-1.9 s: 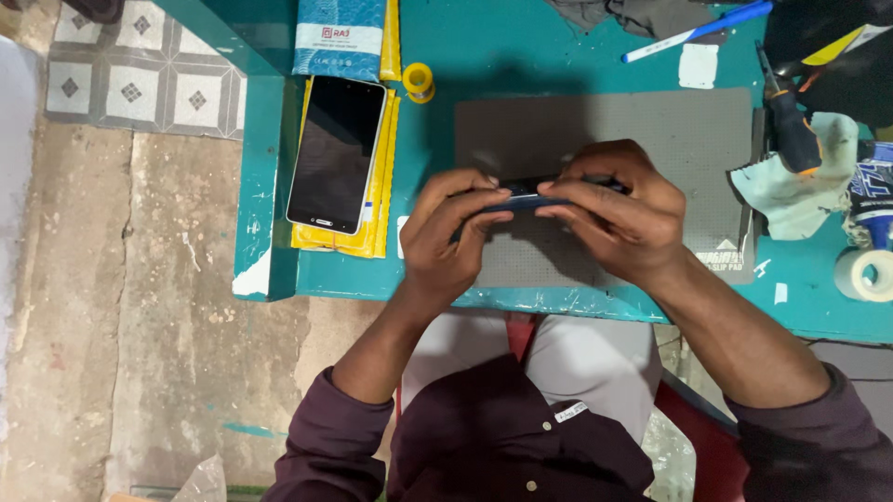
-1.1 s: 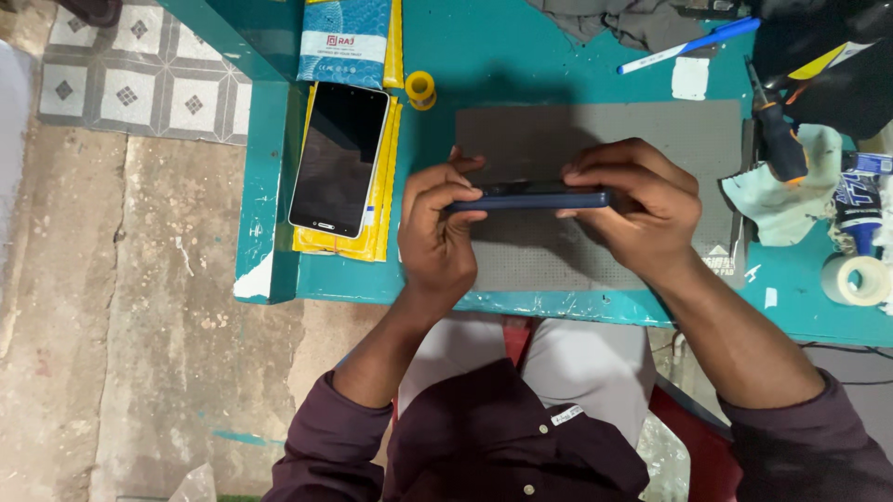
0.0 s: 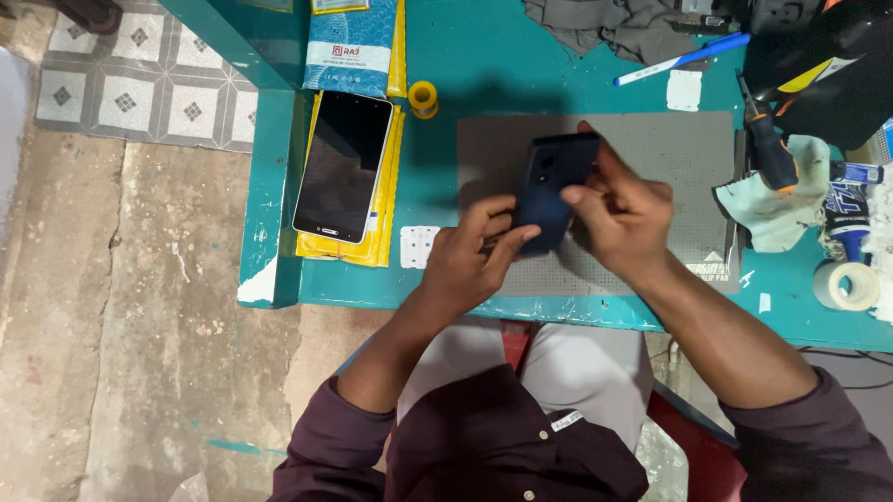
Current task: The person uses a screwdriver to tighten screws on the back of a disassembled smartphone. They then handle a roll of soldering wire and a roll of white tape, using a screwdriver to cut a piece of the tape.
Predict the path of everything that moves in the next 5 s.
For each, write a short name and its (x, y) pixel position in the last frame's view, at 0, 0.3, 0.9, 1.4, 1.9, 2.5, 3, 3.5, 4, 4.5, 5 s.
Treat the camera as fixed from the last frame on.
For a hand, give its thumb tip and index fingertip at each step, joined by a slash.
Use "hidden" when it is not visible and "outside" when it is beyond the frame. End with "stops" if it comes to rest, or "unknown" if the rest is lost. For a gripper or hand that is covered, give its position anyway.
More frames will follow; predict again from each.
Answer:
dark blue keypad phone: (554, 192) (567, 172) (555, 159) (550, 176) (542, 188) (568, 161) (597, 7) hidden hidden hidden hidden
metal tweezers: (738, 190) (738, 190) (738, 190) (738, 190) (738, 190) (738, 190) (738, 190) (738, 190) (738, 190) (753, 209) (808, 218)
left hand: (529, 235)/(508, 203) (544, 252)/(538, 203) (534, 221)/(519, 175) (533, 222)/(517, 185) (527, 222)/(525, 195) (523, 223)/(521, 198) (526, 228)/(528, 207) (536, 225)/(532, 203) (540, 264)/(544, 219) stops
right hand: (564, 189)/(585, 135) (538, 228)/(538, 152) (567, 189)/(545, 159) (562, 209)/(539, 170) (556, 208)/(548, 171) (579, 211)/(572, 135) (617, 58)/outside (703, 217)/(721, 185) (646, 267)/(684, 237) (765, 247)/(783, 239) (839, 257)/(848, 249)

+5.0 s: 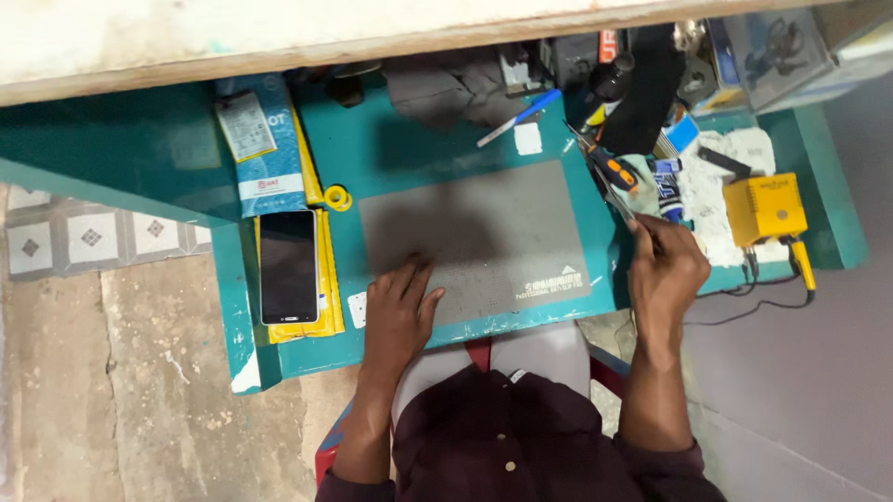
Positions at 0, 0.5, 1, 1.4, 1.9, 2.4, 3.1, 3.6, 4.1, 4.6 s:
metal tweezers: (615, 199) (599, 193) (600, 195) stops
left hand: (441, 292)/(431, 262) (441, 293)/(428, 261) (442, 294)/(429, 262) (442, 295)/(429, 263) (443, 294)/(431, 263) (478, 322)/(459, 278) (521, 276)/(498, 211) (497, 263)/(470, 206) (553, 131)/(574, 117) (457, 277)/(455, 269)
right hand: (639, 223)/(643, 216) (616, 218)/(620, 206) (603, 219)/(612, 206) (600, 220)/(610, 206) (600, 218)/(605, 204) (618, 245)/(606, 213) (522, 292)/(468, 224) (526, 358)/(487, 283) (541, 312)/(524, 283) (541, 257)/(536, 254)

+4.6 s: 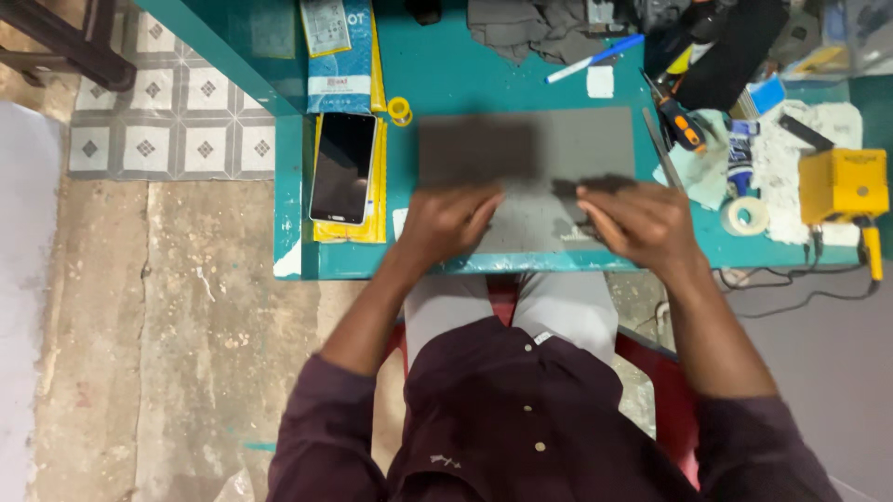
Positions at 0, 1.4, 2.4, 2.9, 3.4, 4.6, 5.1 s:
yellow spool of solder wire: (400, 112) (445, 131) (548, 223) (552, 224) stops
left hand: (498, 201)/(498, 192) (444, 141)/(441, 123) (542, 237)/(547, 211) (551, 238)/(556, 209) (553, 244)/(560, 208) (552, 246)/(559, 216) (552, 247)/(561, 208)
right hand: (586, 198)/(583, 193) (611, 208)/(613, 207) (554, 237)/(563, 208) (558, 234)/(567, 209) (557, 241)/(564, 212) (554, 243)/(565, 223) (554, 241)/(565, 221)

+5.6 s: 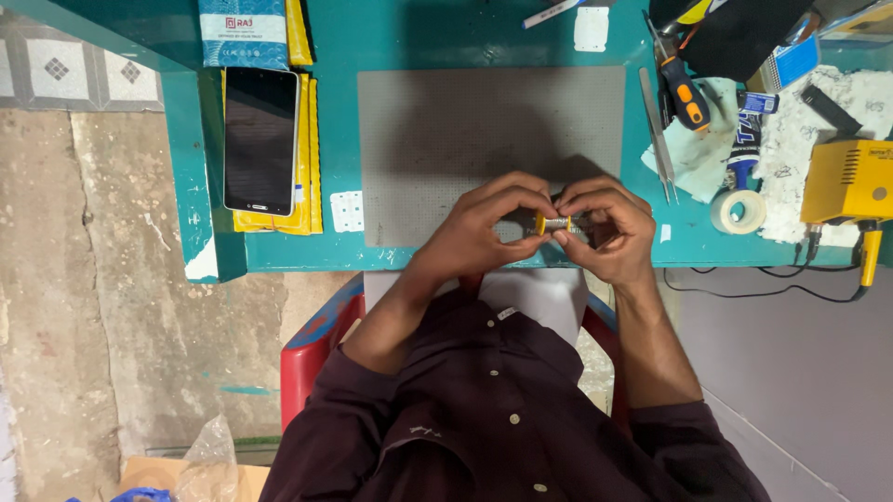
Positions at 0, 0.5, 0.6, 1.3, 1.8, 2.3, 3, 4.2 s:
yellow spool of solder wire: (554, 223) (549, 222) (550, 222) (551, 222) (375, 47) (356, 33) (329, 14) (329, 14)
left hand: (546, 243)/(552, 212) (553, 242)/(561, 201) (550, 242)/(558, 198) (546, 248)/(554, 210) (366, 56)/(375, 26) (329, 26)/(340, 25) (430, 107)/(438, 90) (431, 166)/(431, 150)
right hand: (553, 230)/(566, 208) (550, 240)/(566, 204) (552, 238)/(568, 205) (553, 229)/(571, 202) (579, 198)/(583, 183) (585, 195)/(583, 184) (589, 193)/(584, 191) (634, 164)/(647, 153)

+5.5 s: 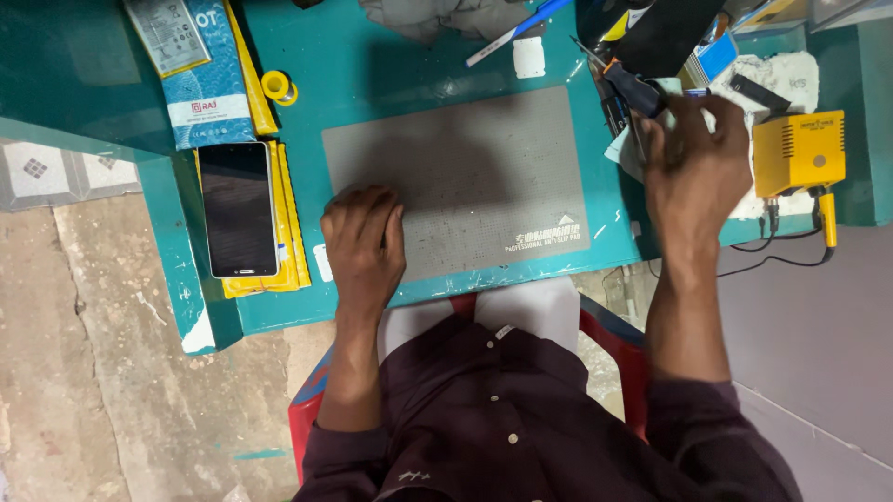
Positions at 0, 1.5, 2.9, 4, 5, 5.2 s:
black and orange screwdriver: (632, 89) (612, 102) (625, 136) stops
right hand: (654, 135)/(674, 108) (609, 134)/(602, 124) (757, 132)/(758, 113) (640, 248)/(651, 238) (716, 241)/(728, 225) (798, 193)/(807, 175)

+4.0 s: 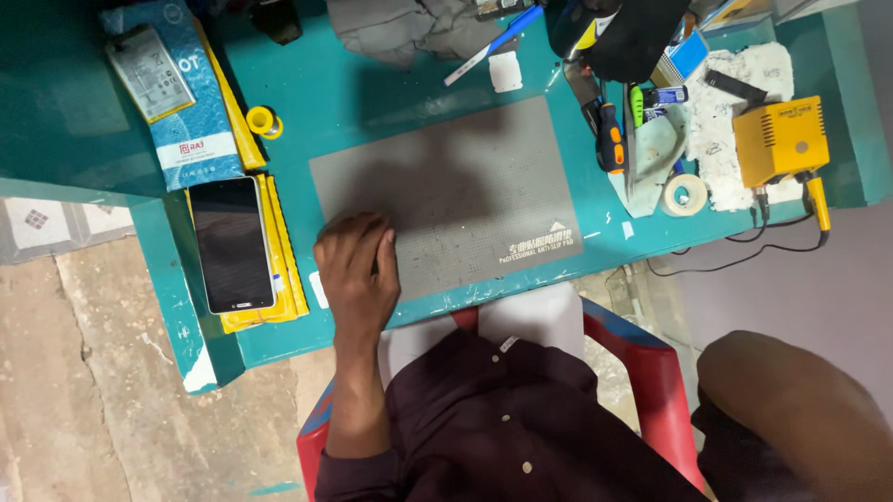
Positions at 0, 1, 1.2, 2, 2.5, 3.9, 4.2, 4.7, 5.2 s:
right hand: (637, 244)/(647, 233) (711, 231)/(720, 214) (784, 175)/(790, 158) (738, 156)/(735, 135) (734, 166)/(731, 143) (730, 156)/(726, 141) (729, 157)/(724, 140) (729, 154)/(721, 145) (730, 153)/(722, 136)

